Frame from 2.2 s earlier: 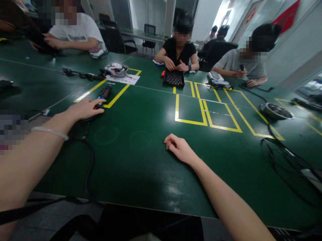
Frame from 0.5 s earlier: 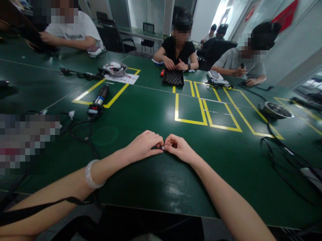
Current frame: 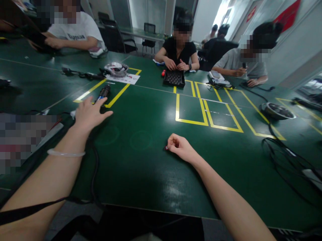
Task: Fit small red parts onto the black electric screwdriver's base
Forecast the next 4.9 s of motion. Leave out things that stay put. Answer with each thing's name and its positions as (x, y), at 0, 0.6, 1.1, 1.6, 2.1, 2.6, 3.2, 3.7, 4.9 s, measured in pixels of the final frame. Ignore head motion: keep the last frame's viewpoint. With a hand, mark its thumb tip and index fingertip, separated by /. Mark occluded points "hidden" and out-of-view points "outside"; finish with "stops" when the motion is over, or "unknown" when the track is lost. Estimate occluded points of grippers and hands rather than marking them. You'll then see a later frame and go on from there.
black electric screwdriver: (102, 98) (117, 109) (163, 128) (164, 131) (165, 131) (165, 131) (153, 122) (115, 101) (109, 99)
small red part: (167, 147) (166, 147) (171, 145) (170, 148) (167, 148) (167, 147) hidden hidden (123, 114)
left hand: (114, 111)/(106, 99) (123, 124)/(121, 113) (166, 150)/(167, 137) (169, 155)/(170, 140) (169, 153)/(169, 139) (169, 149)/(168, 137) (154, 138)/(154, 129) (118, 114)/(118, 104) (124, 117)/(124, 115)

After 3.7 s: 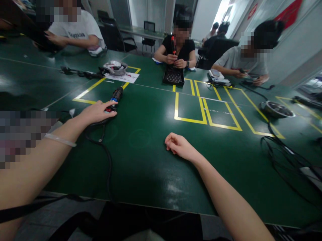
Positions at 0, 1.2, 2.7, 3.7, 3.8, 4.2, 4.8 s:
black electric screwdriver: (114, 100) (108, 97) (111, 101) (164, 129) stops
small red part: hidden (122, 112) (165, 144) (169, 145) (169, 145) (168, 147) (165, 146)
left hand: (117, 112)/(117, 103) (123, 116)/(123, 113) (114, 116)/(115, 107) (168, 152)/(168, 137) (168, 152)/(168, 138) (168, 151)/(167, 138) (167, 148)/(165, 138)

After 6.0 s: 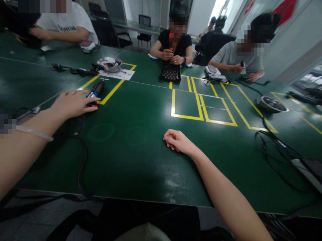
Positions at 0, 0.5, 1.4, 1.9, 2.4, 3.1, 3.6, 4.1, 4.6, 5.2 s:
black electric screwdriver: (94, 94) (93, 95) (93, 95) (93, 95) (115, 106) (154, 125) (158, 127) (159, 127) (159, 127) (131, 111)
small red part: hidden (114, 108) (162, 143) (162, 144) (162, 142) (164, 142) (164, 144) (162, 143) (162, 142) hidden
left hand: (100, 106)/(98, 99) (118, 112)/(116, 108) (166, 149)/(163, 141) (104, 109)/(93, 95) unknown
right hand: (164, 138)/(165, 140) (164, 139)/(164, 140) (161, 146)/(165, 145) (161, 144)/(165, 144) (162, 142)/(165, 142) (164, 141)/(166, 140) (163, 144)/(167, 142) (162, 143)/(167, 140) (166, 143)/(166, 141) (165, 141)/(165, 141)

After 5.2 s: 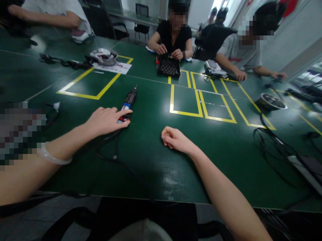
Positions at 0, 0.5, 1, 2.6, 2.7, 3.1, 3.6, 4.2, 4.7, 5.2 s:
black electric screwdriver: (126, 106) (97, 91) (98, 90) hidden (98, 91) (108, 100) (152, 122) (156, 122) stops
left hand: (130, 122)/(131, 110) (102, 104)/(101, 95) unknown
right hand: (163, 138)/(163, 138) (161, 137)/(162, 139) (161, 137)/(161, 139) (157, 142)/(161, 142) (158, 141)/(161, 142) (158, 139)/(161, 139) (161, 140)/(165, 141) (160, 138)/(163, 140) (156, 137)/(163, 133) (160, 134)/(162, 135)

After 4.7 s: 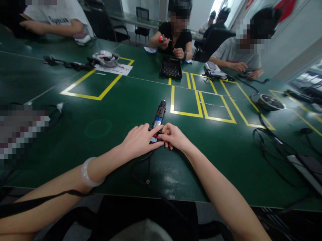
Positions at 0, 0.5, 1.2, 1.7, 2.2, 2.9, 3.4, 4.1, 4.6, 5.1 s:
black electric screwdriver: (157, 122) (157, 121) (112, 96) (97, 90) (96, 89) (96, 89) (97, 91) (112, 100) (152, 119) (156, 120)
left hand: (162, 143)/(161, 127) (161, 138)/(161, 125) (112, 110)/(113, 99) (102, 101)/(100, 96) unknown
right hand: (157, 136)/(163, 133) (161, 134)/(163, 134) (162, 134)/(163, 137) (161, 134)/(163, 137) (162, 134)/(162, 136) (160, 138)/(164, 142) (159, 138)/(161, 140) (160, 137)/(160, 135) (163, 137)/(166, 136) (163, 138)/(165, 138)

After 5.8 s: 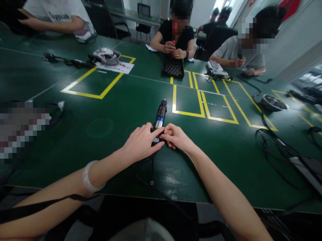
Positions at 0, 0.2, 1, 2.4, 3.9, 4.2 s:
black electric screwdriver: (159, 121) (159, 120) (123, 99) (100, 84) (97, 89) (101, 92)
left hand: (162, 142)/(162, 131) (163, 141)/(163, 129) (126, 113)/(126, 103) unknown
right hand: (160, 136)/(166, 133) (161, 132)/(165, 134) (162, 134)/(163, 137) (162, 135)/(162, 138) (160, 140)/(163, 141) (160, 139)/(164, 140)

